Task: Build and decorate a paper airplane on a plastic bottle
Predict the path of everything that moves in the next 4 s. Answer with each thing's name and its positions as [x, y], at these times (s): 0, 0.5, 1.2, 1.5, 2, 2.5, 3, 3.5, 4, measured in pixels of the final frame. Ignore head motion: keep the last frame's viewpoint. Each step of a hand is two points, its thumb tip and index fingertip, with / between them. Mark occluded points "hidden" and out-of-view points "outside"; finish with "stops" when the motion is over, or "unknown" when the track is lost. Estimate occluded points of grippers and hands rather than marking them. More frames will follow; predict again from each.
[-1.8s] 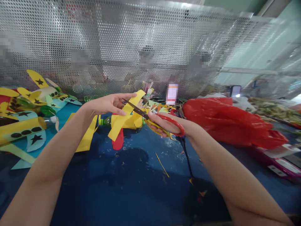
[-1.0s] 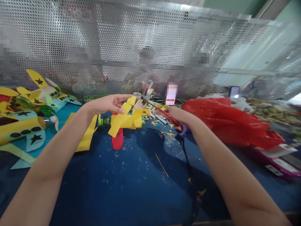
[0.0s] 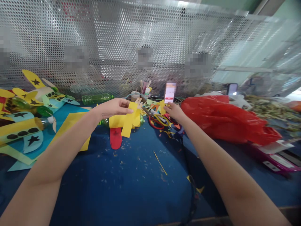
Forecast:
red and yellow handled scissors: [156, 119] [156, 119] [156, 119] [156, 119] [156, 119] [156, 119] [155, 120] [163, 110] [152, 108]
long yellow paper strip: [129, 119] [133, 112] [134, 107] [135, 106] [132, 103] [136, 107] [139, 108] [135, 96] [130, 89]
left hand: [134, 112]/[135, 110] [137, 103]/[135, 103] [134, 103]/[135, 101] [135, 104]/[137, 103] [131, 100]/[133, 99] [134, 107]/[133, 102] [132, 111]/[132, 106] [129, 102]/[129, 99] [128, 96]/[125, 94]
right hand: [164, 107]/[165, 103] [138, 118]/[133, 110] [136, 121]/[133, 120] [140, 117]/[138, 114] [144, 117]/[137, 116] [149, 114]/[147, 113] [154, 118]/[158, 117] [153, 105]/[155, 110] [147, 101]/[151, 116]

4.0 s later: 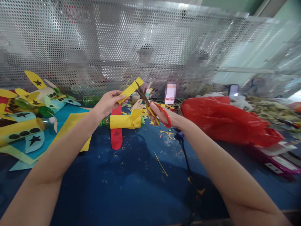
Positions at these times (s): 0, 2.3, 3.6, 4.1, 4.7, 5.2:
red and yellow handled scissors: [152, 109] hidden [153, 121] stops
long yellow paper strip: [130, 90] [142, 96] [138, 141] stops
bottle airplane with red wings: [121, 122] [121, 122] [121, 122] [123, 123] [127, 125] [125, 128]
blue hot glue gun: [179, 134] [179, 134] hidden [180, 123] [148, 115] [127, 121]
left hand: [128, 96]/[126, 95] [140, 98]/[140, 97] [109, 123]/[109, 117] [111, 127]/[111, 118] [117, 134]/[117, 123] [117, 135]/[120, 124]

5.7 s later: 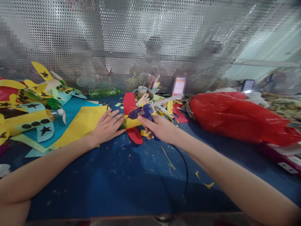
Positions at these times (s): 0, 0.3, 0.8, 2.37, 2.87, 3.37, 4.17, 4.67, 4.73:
long yellow paper strip: [146, 134] [146, 134] [146, 134] [146, 134] [146, 134] [146, 134] [149, 134] [148, 128] [149, 121]
blue hot glue gun: [143, 112] [147, 111] [154, 111] [159, 112] [197, 113] [188, 123] stops
right hand: [137, 117]/[142, 127] [140, 115]/[146, 125] [146, 115]/[154, 127] [150, 115]/[160, 128] [195, 108]/[189, 120] [185, 121]/[199, 132] [155, 135]/[153, 136] [154, 128]/[153, 129] [153, 119]/[151, 120]

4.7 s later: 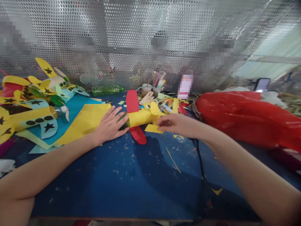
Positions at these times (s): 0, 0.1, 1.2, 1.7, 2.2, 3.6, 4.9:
long yellow paper strip: [154, 129] [156, 121] [145, 114] [145, 114] [145, 112] [141, 114] [135, 107]
bottle airplane with red wings: [138, 118] [138, 118] [138, 119] [138, 119] [138, 119] [138, 118] [133, 111]
left hand: [127, 127]/[129, 116] [127, 127]/[130, 116] [127, 126]/[130, 119] [128, 126]/[130, 119] [127, 126]/[130, 119] [128, 126]/[130, 115] [124, 122]/[128, 116]
right hand: [158, 128]/[157, 129] [158, 119]/[156, 120] [140, 111]/[140, 112] [141, 110]/[139, 112] [142, 110]/[142, 108] [144, 114]/[143, 112] [179, 104]/[177, 104]

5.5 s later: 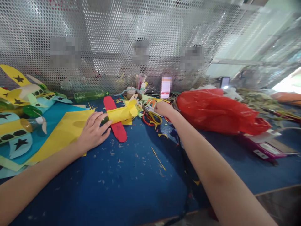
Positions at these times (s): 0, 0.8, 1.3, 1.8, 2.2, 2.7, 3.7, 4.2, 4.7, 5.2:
white marker with black end: hidden hidden hidden [155, 101] [129, 128] [133, 142] [145, 122] [134, 129] [155, 104] [160, 107]
left hand: [109, 128]/[112, 123] [109, 128]/[112, 123] [109, 127]/[111, 122] [109, 127]/[111, 122] [118, 133]/[119, 126] [123, 145]/[121, 148] [109, 130]/[113, 131] [120, 140]/[120, 131] [121, 138]/[122, 131] [125, 121]/[120, 108]
right hand: [155, 110]/[155, 110] [158, 105]/[157, 104] [154, 102]/[154, 102] [153, 102]/[154, 104] [126, 129]/[130, 128] [120, 145]/[127, 140] [142, 116]/[144, 120] [124, 141]/[129, 134] [146, 112]/[148, 109] [153, 103]/[153, 107]

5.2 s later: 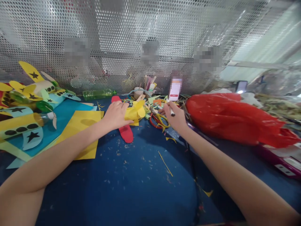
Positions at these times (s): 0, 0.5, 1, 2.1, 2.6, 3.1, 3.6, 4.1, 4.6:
white marker with black end: [170, 109] [158, 126] [157, 126] [159, 126] [157, 126] [159, 126] [158, 126] [155, 125] [160, 125]
left hand: [132, 122]/[128, 108] [131, 122]/[135, 112] [131, 124]/[139, 118] stops
right hand: [163, 105]/[163, 109] [152, 122]/[154, 122] [153, 121]/[155, 124] [155, 122]/[157, 124] [154, 122]/[155, 124] [155, 122]/[157, 124] [154, 122]/[156, 125] [151, 122]/[153, 124] [156, 120]/[157, 122]

